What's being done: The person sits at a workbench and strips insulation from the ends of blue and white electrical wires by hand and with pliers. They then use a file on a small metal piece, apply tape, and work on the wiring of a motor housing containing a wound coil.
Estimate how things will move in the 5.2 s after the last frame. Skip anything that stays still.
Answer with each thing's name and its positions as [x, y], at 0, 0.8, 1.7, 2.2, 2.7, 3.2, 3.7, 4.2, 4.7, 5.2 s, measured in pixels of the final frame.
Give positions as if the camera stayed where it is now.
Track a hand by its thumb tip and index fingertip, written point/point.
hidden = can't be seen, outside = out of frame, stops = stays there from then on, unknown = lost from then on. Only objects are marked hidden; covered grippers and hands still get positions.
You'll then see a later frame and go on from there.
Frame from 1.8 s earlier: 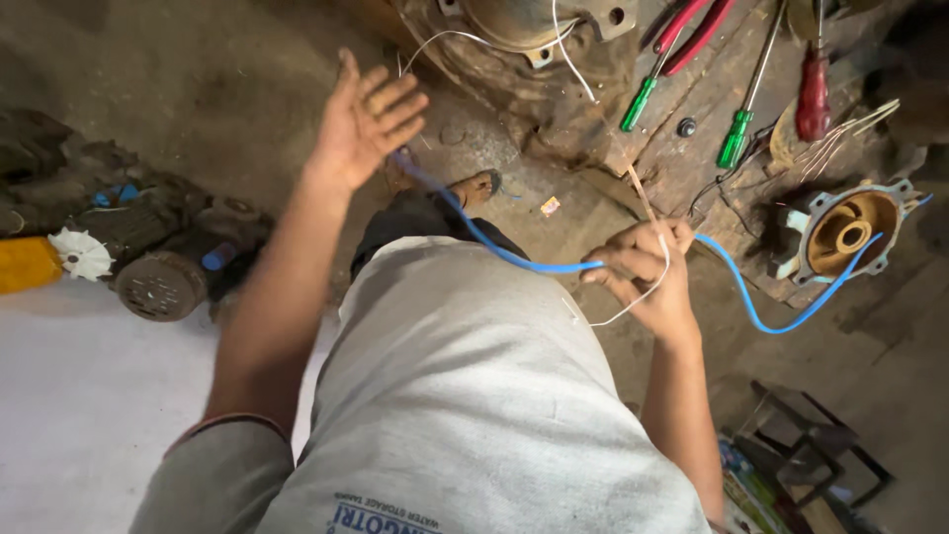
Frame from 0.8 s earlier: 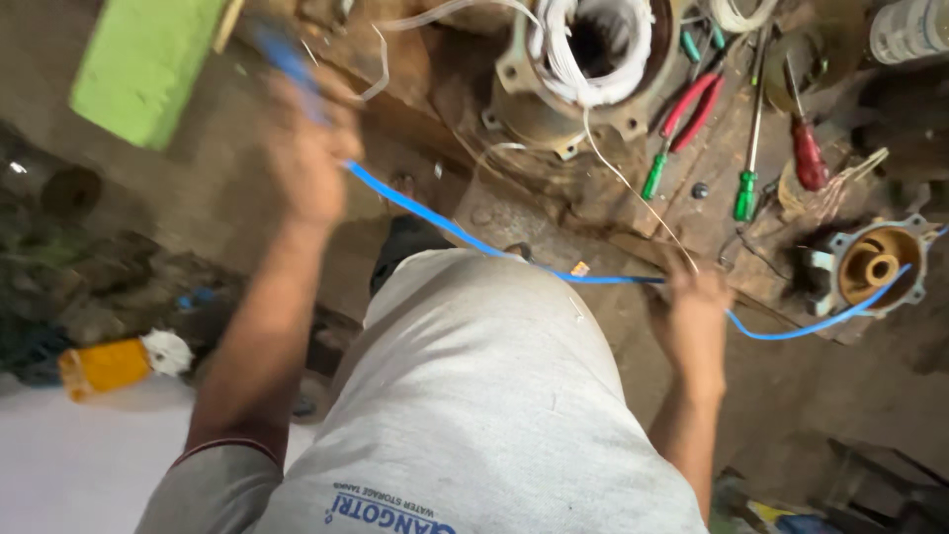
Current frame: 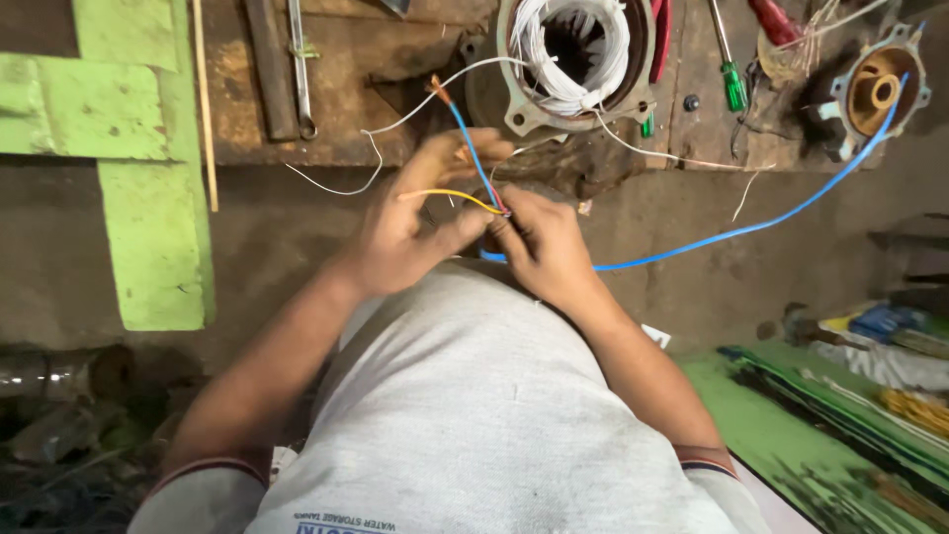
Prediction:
blue electrical cable: [615, 267] [726, 229] [737, 258] [693, 245] [741, 225] [732, 232] [731, 233] [729, 238] [723, 238] [757, 227]
pair of white lead wires: [652, 153] [652, 153] [645, 169] [642, 178] [619, 184] [614, 186] [620, 190] stops
left hand: [472, 206]/[485, 151] [558, 209]/[539, 200] [565, 199]/[564, 200] [623, 172]/[600, 163] [617, 170]/[605, 167] [615, 171]/[600, 166] [609, 198]/[592, 202] [615, 205]/[600, 201] [619, 200]/[607, 197] [620, 200]/[606, 193]
right hand: [484, 215]/[490, 212] [588, 204]/[606, 193] [686, 153]/[657, 111] [657, 187]/[663, 184] [629, 204]/[631, 196] [625, 207]/[618, 203] [627, 204]/[619, 200] [626, 205]/[622, 201] [625, 208]/[620, 207] [635, 208]/[638, 189]

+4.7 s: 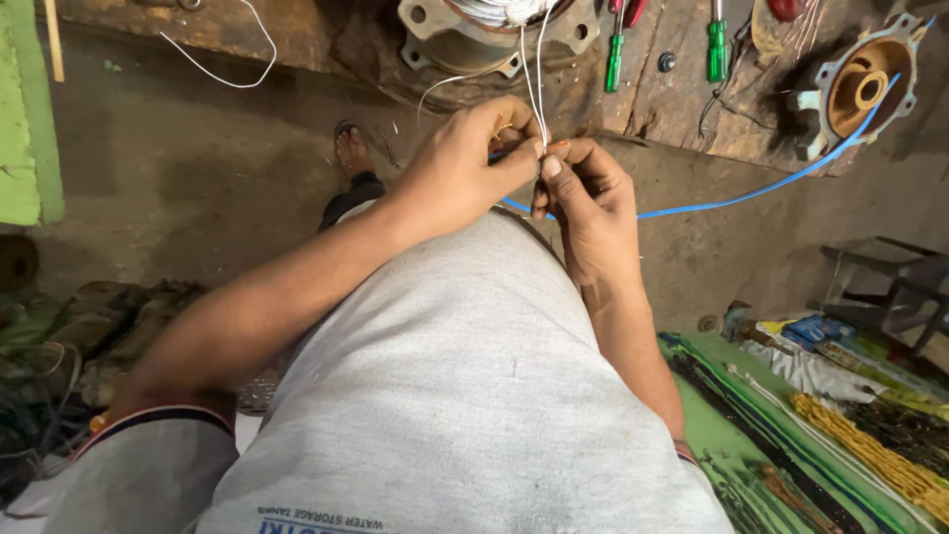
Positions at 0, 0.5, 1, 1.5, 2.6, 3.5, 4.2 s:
blue electrical cable: [647, 215] [685, 208] [584, 220] [679, 201] [657, 204] [662, 199] [654, 202]
left hand: [540, 149]/[530, 144] [543, 150]/[531, 140] [534, 148]/[528, 131] stops
right hand: [551, 162]/[547, 160] [558, 162]/[560, 137] [550, 152]/[563, 142] [558, 134]/[556, 160] [552, 162]/[555, 150] [571, 135]/[558, 163] [557, 160]/[553, 152]

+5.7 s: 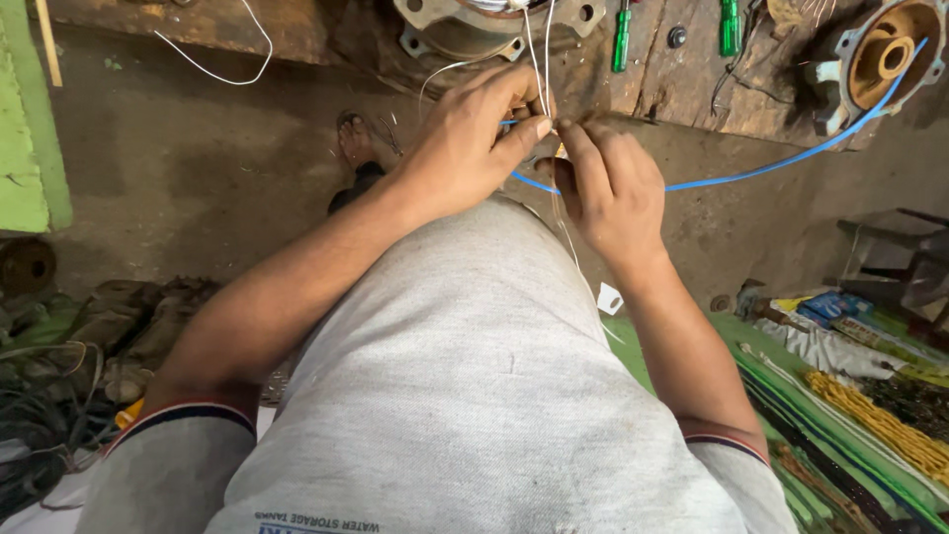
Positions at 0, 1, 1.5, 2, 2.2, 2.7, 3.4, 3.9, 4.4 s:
blue electrical cable: [672, 187] [662, 188] [663, 188] [676, 184] [678, 182] [701, 179] [614, 192] [611, 193] [601, 195]
right hand: [549, 153]/[566, 126] [560, 137]/[560, 133] [561, 124]/[557, 134] [558, 133]/[570, 112] [554, 142]/[570, 122] [599, 116]/[609, 120] [639, 110]/[654, 103] [628, 80]/[646, 89] [608, 126]/[608, 106]

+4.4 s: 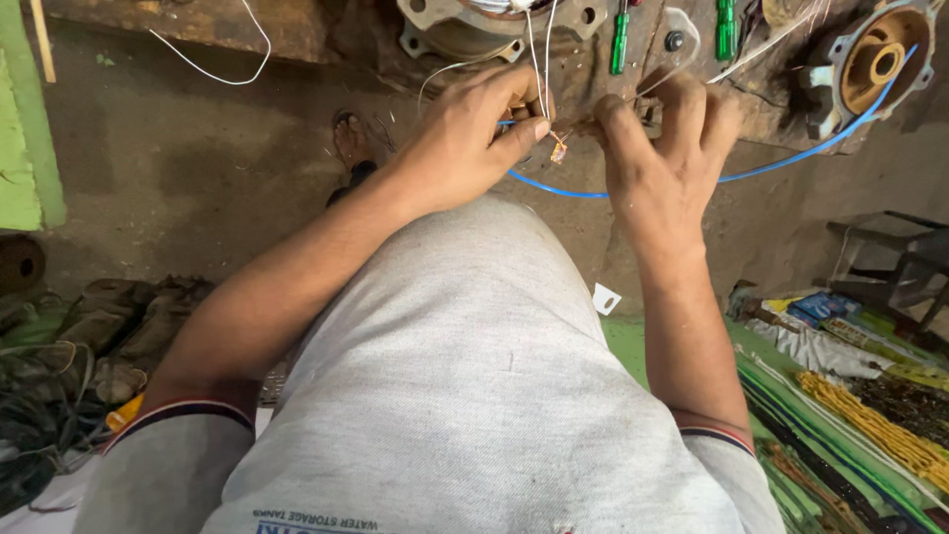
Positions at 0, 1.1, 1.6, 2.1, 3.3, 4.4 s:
blue electrical cable: [601, 196] [668, 185] [656, 188] [665, 186] [667, 184] [642, 181]
right hand: [608, 128]/[607, 109] [562, 133]/[573, 116] [558, 160]/[563, 146] [560, 139]/[575, 126] [553, 157]/[569, 136] [557, 146]/[555, 158]

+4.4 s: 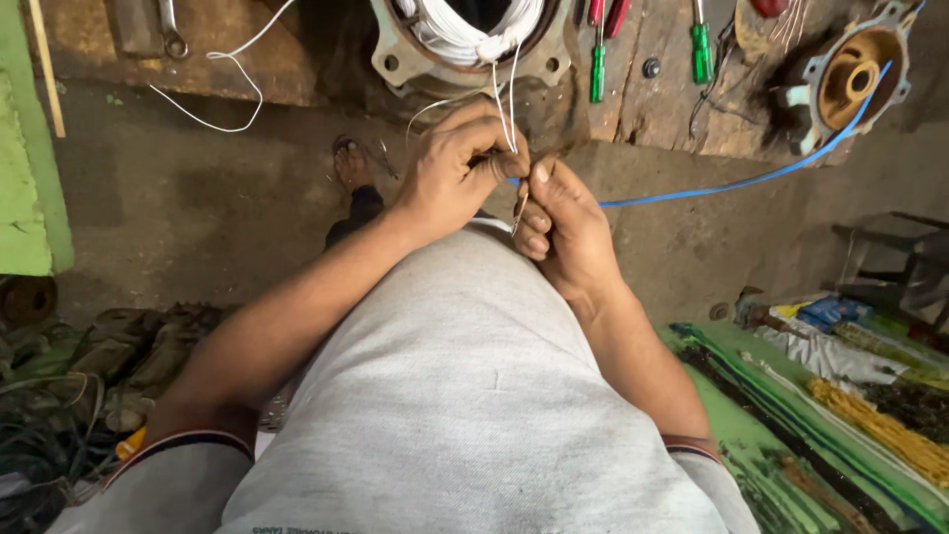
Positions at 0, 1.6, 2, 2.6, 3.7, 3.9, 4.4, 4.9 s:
blue electrical cable: [630, 200] [653, 205] [660, 208] stops
pair of white lead wires: [522, 175] [548, 188] stops
scissors with teal and black handles: hidden outside outside [580, 190] [452, 238] [466, 221] [470, 210] [476, 208]
red-handled pliers: [608, 15] [608, 15] [608, 15] [608, 15] [707, 110] [705, 183] [610, 207] [600, 206]
coil of off-white string: hidden outside outside outside outside [600, 19] stops
left hand: [532, 163]/[518, 156] [536, 210]/[530, 193] [538, 212]/[525, 191] [609, 221]/[602, 172] [451, 262]/[432, 259] [465, 246]/[444, 242] [465, 239]/[443, 239] [472, 234]/[447, 233]
right hand: [536, 179]/[536, 189] outside outside [696, 156]/[652, 104] [698, 111]/[693, 90] [672, 204]/[671, 184] [608, 235]/[628, 211] [603, 229]/[625, 214]

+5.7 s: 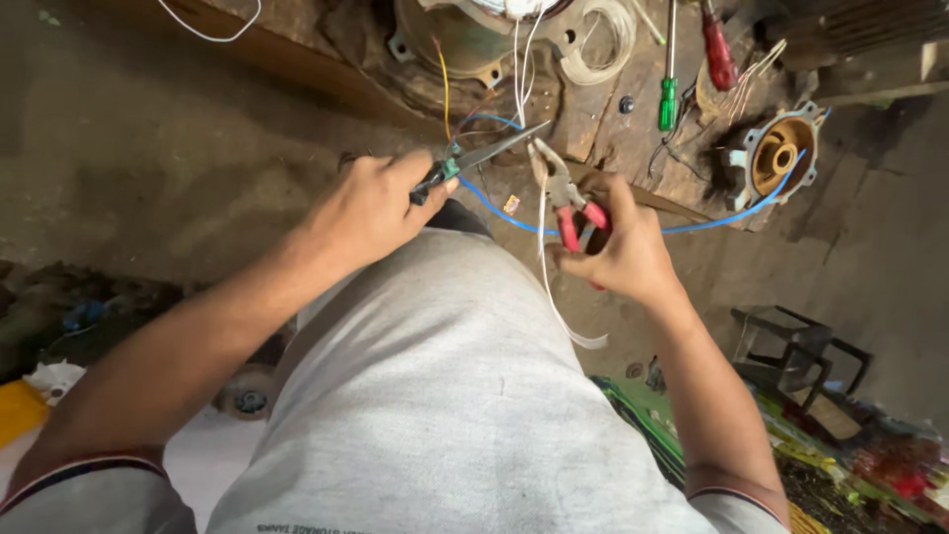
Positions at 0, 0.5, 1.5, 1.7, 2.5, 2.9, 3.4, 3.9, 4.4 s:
scissors with teal and black handles: [457, 165] [461, 165] [459, 168] [466, 168] [468, 167] [466, 171] [461, 169] [453, 169] [438, 134]
red-handled pliers: [566, 200] [564, 220] [571, 213] [586, 198] [579, 208] [582, 205] [572, 206] [558, 228] [617, 115]
right hand: [558, 255]/[582, 196] [548, 274]/[547, 217] [563, 267]/[579, 228] [586, 226]/[606, 181] [570, 250]/[601, 222] [568, 241]/[593, 231] [559, 243]/[581, 233] [561, 259]/[578, 255] [647, 123]/[653, 105]

